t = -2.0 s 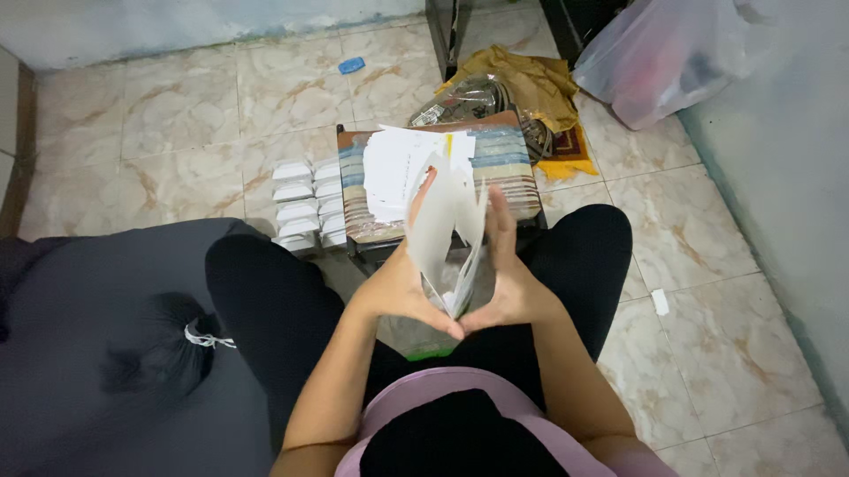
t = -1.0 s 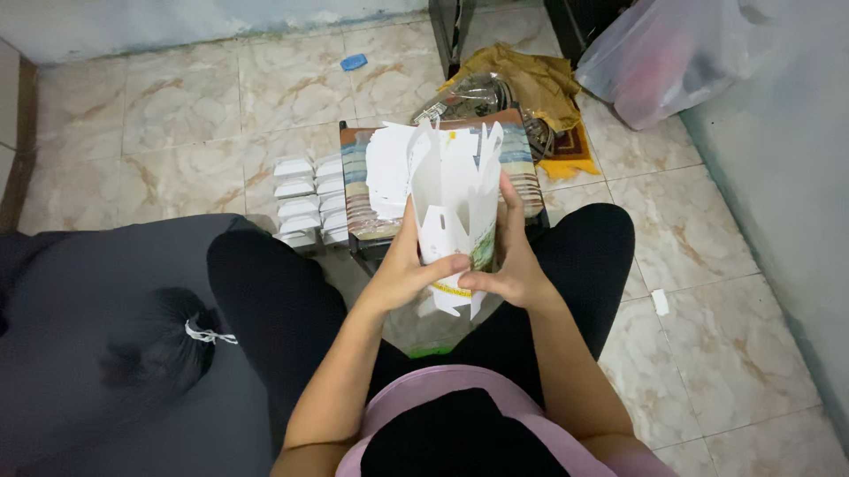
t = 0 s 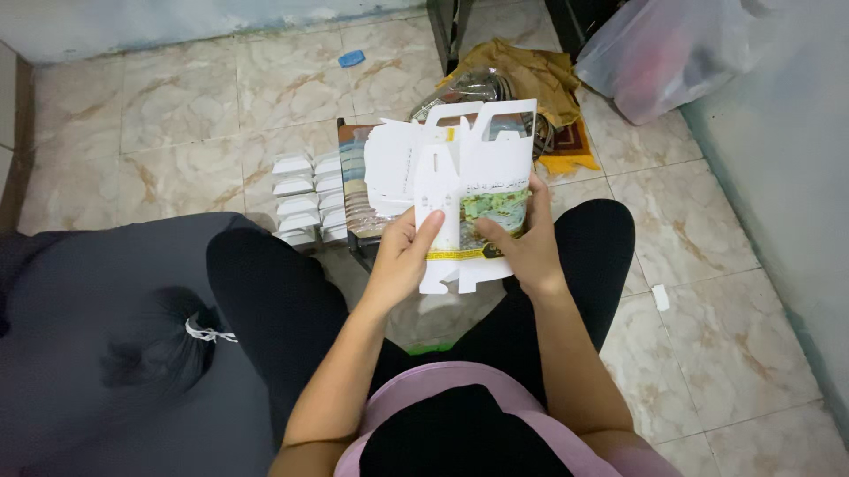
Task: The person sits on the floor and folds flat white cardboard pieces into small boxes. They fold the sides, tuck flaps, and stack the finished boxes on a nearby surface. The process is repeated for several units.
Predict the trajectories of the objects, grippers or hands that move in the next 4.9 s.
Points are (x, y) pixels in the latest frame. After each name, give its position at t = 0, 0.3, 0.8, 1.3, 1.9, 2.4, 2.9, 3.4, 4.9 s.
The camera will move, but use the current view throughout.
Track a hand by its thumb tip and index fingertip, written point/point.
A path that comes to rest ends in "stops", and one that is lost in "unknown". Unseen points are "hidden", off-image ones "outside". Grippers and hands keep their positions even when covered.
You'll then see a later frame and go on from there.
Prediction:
white printed cardboard gift box with handle: (474, 200) (463, 197) (462, 204) (452, 206) (443, 196) (450, 213) (439, 190) (419, 175) (448, 215)
left hand: (438, 217)/(453, 209) (414, 209)/(433, 204) (420, 215)/(428, 207) (412, 207)/(414, 203) (401, 198)/(385, 185) (420, 214)/(395, 163) (400, 198)/(390, 165) (386, 188)/(375, 170) (428, 252)/(360, 182)
right hand: (479, 224)/(512, 173) (504, 206)/(501, 185) (494, 210)/(498, 195) (506, 198)/(500, 217) (498, 193)/(501, 217) (483, 225)/(479, 187) (476, 217)/(476, 170) (493, 204)/(495, 156) (489, 232)/(515, 174)

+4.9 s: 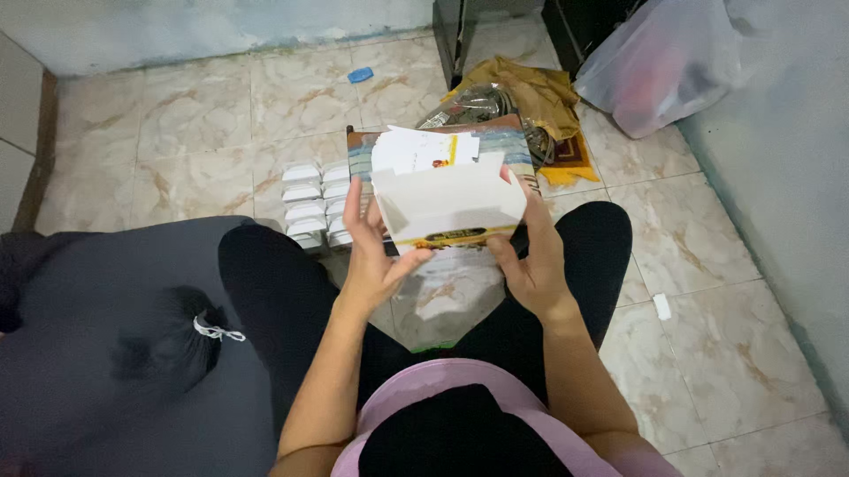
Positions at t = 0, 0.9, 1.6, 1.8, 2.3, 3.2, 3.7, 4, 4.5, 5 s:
white printed cardboard gift box with handle: (451, 219) (461, 220) (465, 235) (464, 236) (446, 228) (439, 244) (440, 235) (443, 222) (445, 222) (438, 250)
left hand: (431, 254)/(368, 186) (447, 252)/(439, 208) (447, 255)/(443, 228) (449, 257)/(437, 229) (404, 233)/(398, 215) (392, 226)/(390, 212) (398, 235)/(394, 216) (413, 244)/(398, 221) (426, 230)/(413, 230) (400, 214)/(394, 207)
right hand: (490, 236)/(517, 181) (489, 225)/(491, 204) (484, 230)/(480, 223) (484, 235)/(480, 228) (490, 231)/(519, 199) (467, 247)/(472, 231) (472, 241)/(485, 210) (482, 226)/(483, 209) (474, 221)/(489, 205) (448, 238)/(456, 199)

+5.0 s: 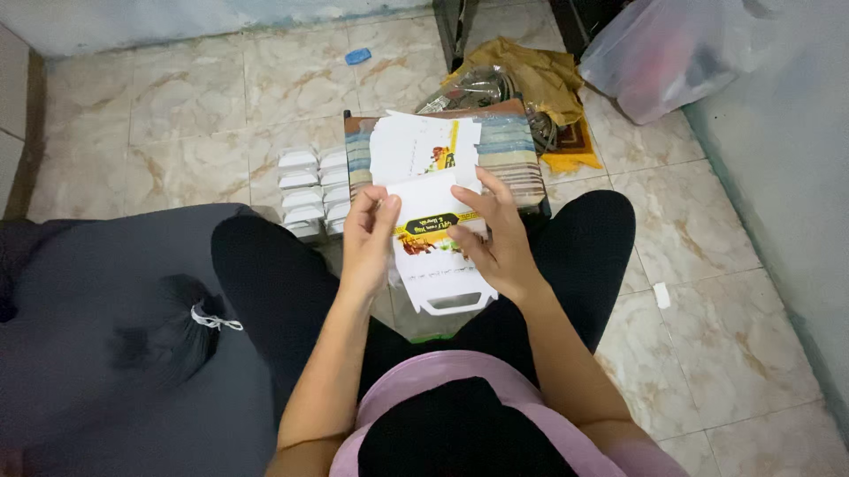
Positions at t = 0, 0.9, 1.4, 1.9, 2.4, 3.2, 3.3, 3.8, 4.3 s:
white printed cardboard gift box with handle: (439, 241) (445, 245) (441, 239) (437, 236) (433, 229) (435, 216) (427, 206) (396, 164) (434, 208)
left hand: (400, 204)/(394, 197) (425, 222)/(420, 196) (425, 223)/(421, 212) (431, 232)/(389, 177) (423, 248)/(378, 171) (424, 237)/(379, 165) (422, 229)/(368, 166) (434, 222)/(401, 220) (427, 238)/(344, 154)
right hand: (449, 229)/(458, 189) (467, 219)/(469, 193) (466, 215)/(468, 205) (448, 227)/(451, 209) (436, 237)/(435, 224) (417, 243)/(410, 233) (417, 242)/(427, 206) (407, 236)/(466, 176) (452, 234)/(460, 210)

